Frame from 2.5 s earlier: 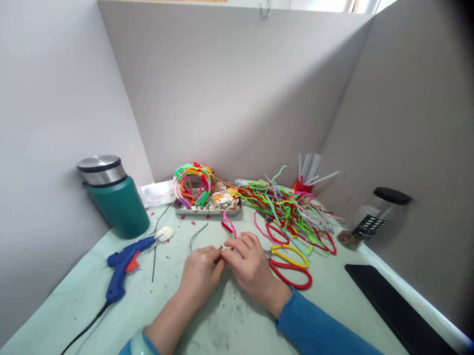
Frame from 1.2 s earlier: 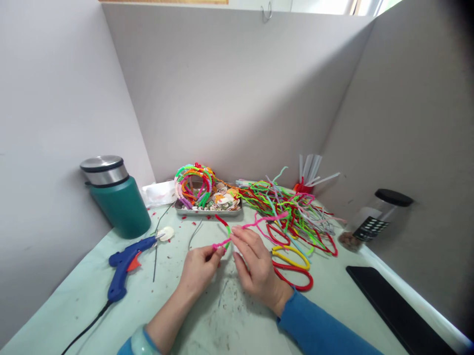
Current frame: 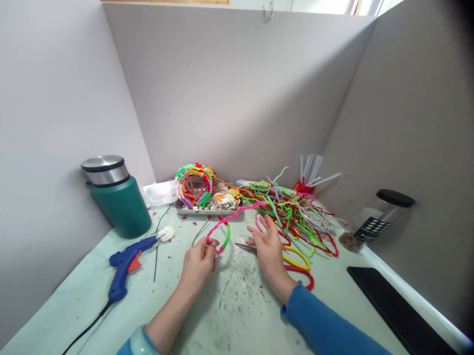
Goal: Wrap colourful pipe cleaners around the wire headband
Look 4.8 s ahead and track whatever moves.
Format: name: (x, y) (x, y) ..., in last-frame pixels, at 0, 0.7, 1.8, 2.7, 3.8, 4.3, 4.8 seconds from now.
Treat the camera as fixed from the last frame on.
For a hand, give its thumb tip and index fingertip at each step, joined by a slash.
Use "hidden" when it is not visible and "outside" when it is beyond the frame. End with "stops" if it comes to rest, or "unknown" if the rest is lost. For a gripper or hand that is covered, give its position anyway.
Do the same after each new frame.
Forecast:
wire headband with red and green wrapping: (225, 243) (236, 240) (236, 237) (231, 240) (229, 238) (218, 232) (224, 236)
pink pipe cleaner: (233, 216) (244, 234) (230, 216) (225, 222) (223, 227) (226, 248) (226, 256)
left hand: (217, 242)/(219, 247) (218, 241)/(214, 240) (227, 251)/(228, 251) (225, 250)/(230, 251) (222, 246)/(226, 250) (213, 241)/(215, 240) (216, 248)/(223, 246)
right hand: (255, 229)/(265, 215) (233, 243)/(234, 251) (234, 242)/(234, 250) (233, 243)/(231, 253) (231, 255)/(228, 255) (231, 252)/(227, 255) (231, 262)/(228, 265)

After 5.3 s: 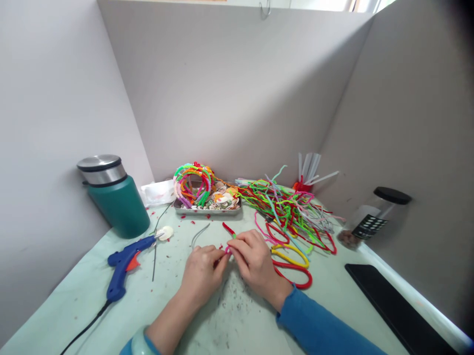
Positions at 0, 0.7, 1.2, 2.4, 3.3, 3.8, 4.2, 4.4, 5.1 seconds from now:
pink pipe cleaner: (228, 250) (252, 249) (255, 258) (213, 228) (212, 231) (200, 240) (225, 256) (224, 259) (232, 276)
left hand: (226, 254)/(227, 262) (218, 248)/(218, 262) (220, 251)/(220, 266) (225, 248)/(223, 257) (224, 250)/(230, 250) (225, 250)/(232, 251) (222, 248)/(228, 247) (220, 247)/(225, 244) (221, 254)/(224, 259)
right hand: (236, 249)/(228, 244) (229, 288)/(215, 286) (231, 246)/(229, 251) (230, 245)/(233, 253) (233, 251)/(229, 256) (230, 252)/(229, 257) (230, 249)/(230, 255) (230, 248)/(228, 251) (234, 252)/(228, 253)

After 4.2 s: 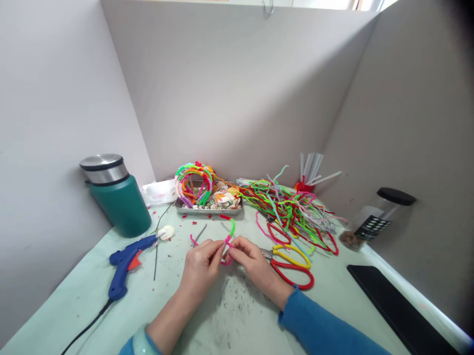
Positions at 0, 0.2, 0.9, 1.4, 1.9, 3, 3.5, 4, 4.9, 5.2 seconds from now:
pink pipe cleaner: (226, 256) (225, 258) (233, 276) (261, 284) (246, 223) (220, 224) (215, 240) (233, 250) (233, 250) (238, 242)
left hand: (223, 248)/(228, 247) (221, 246)/(226, 244) (222, 254)/(224, 259) (226, 258)/(234, 254) (224, 251)/(229, 244) (226, 250)/(231, 251) (226, 250)/(232, 248) (220, 249)/(227, 248) (219, 250)/(223, 250) (218, 246)/(220, 252)
right hand: (231, 249)/(231, 255) (231, 248)/(229, 251) (235, 252)/(229, 253) (235, 243)/(234, 246) (256, 223)/(243, 227) (235, 244)/(233, 243) (231, 252)/(227, 254) (231, 252)/(231, 254) (232, 254)/(228, 245) (239, 244)/(236, 244)

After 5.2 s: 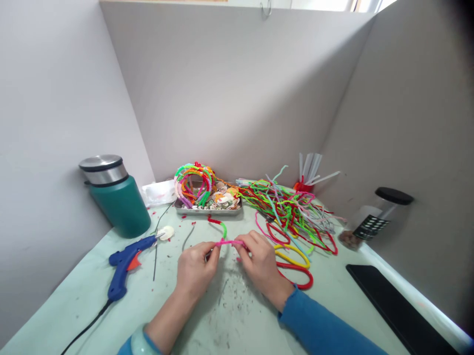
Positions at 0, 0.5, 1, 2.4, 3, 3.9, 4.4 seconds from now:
wire headband with red and green wrapping: (224, 236) (222, 237) (234, 240) (230, 235) (229, 233) (231, 237) (222, 235)
pink pipe cleaner: (237, 243) (224, 222) (217, 266) (224, 245) (225, 252) (230, 249) (233, 254)
left hand: (217, 246)/(219, 252) (216, 243)/(217, 260) (224, 248)/(224, 268) (223, 247)/(227, 250) (220, 247)/(225, 250) (221, 250)/(223, 255) (214, 246)/(218, 251)
right hand: (238, 244)/(235, 245) (237, 249)/(228, 249) (229, 246)/(234, 252) (228, 253)/(223, 255) (232, 250)/(227, 253) (231, 254)/(226, 251) (222, 268)/(225, 243)

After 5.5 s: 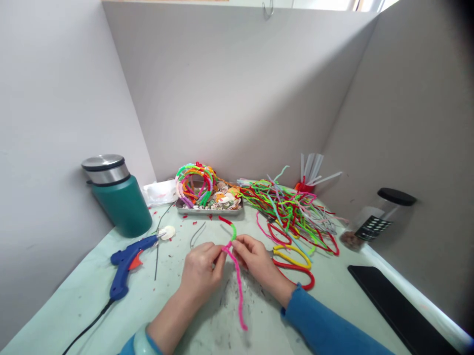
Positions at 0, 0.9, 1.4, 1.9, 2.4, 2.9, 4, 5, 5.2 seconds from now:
pink pipe cleaner: (238, 278) (199, 245) (205, 236) (213, 247) (225, 248) (232, 251) (233, 249) (202, 253) (203, 252)
left hand: (223, 251)/(224, 261) (226, 251)/(226, 271) (225, 248)/(228, 253) (229, 258)/(236, 262) (223, 246)/(228, 252) (220, 245)/(225, 248) (226, 254)/(233, 253) (227, 250)/(226, 267) (227, 248)/(225, 265)
right hand: (234, 242)/(234, 249) (231, 251)/(234, 255) (232, 245)/(235, 250) (234, 243)/(235, 249) (230, 255)/(228, 260) (235, 249)/(230, 255) (235, 251)/(232, 263) (232, 245)/(235, 254) (234, 242)/(234, 253)

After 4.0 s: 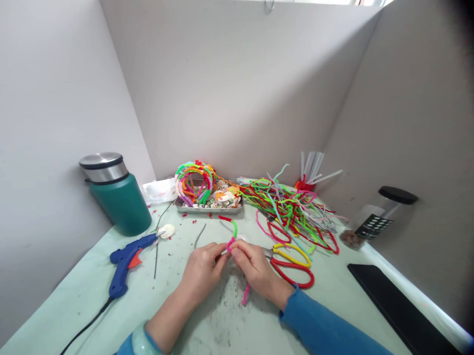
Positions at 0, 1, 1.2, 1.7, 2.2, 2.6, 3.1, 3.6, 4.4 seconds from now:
pink pipe cleaner: (233, 248) (202, 252) (202, 251) (196, 237) (217, 248) (226, 243) (226, 254) (239, 282) (203, 259)
left hand: (226, 253)/(232, 252) (227, 249)/(226, 265) (227, 247)/(224, 263) (224, 246)/(222, 251) (230, 252)/(236, 255) (224, 245)/(228, 252) (223, 246)/(230, 251) (220, 253)/(225, 254) (228, 250)/(228, 264)
right hand: (235, 250)/(232, 262) (232, 244)/(235, 253) (234, 241)/(234, 252) (233, 244)/(232, 252) (235, 240)/(238, 251) (229, 252)/(225, 251) (232, 245)/(231, 253) (229, 251)/(233, 261) (233, 239)/(234, 253)

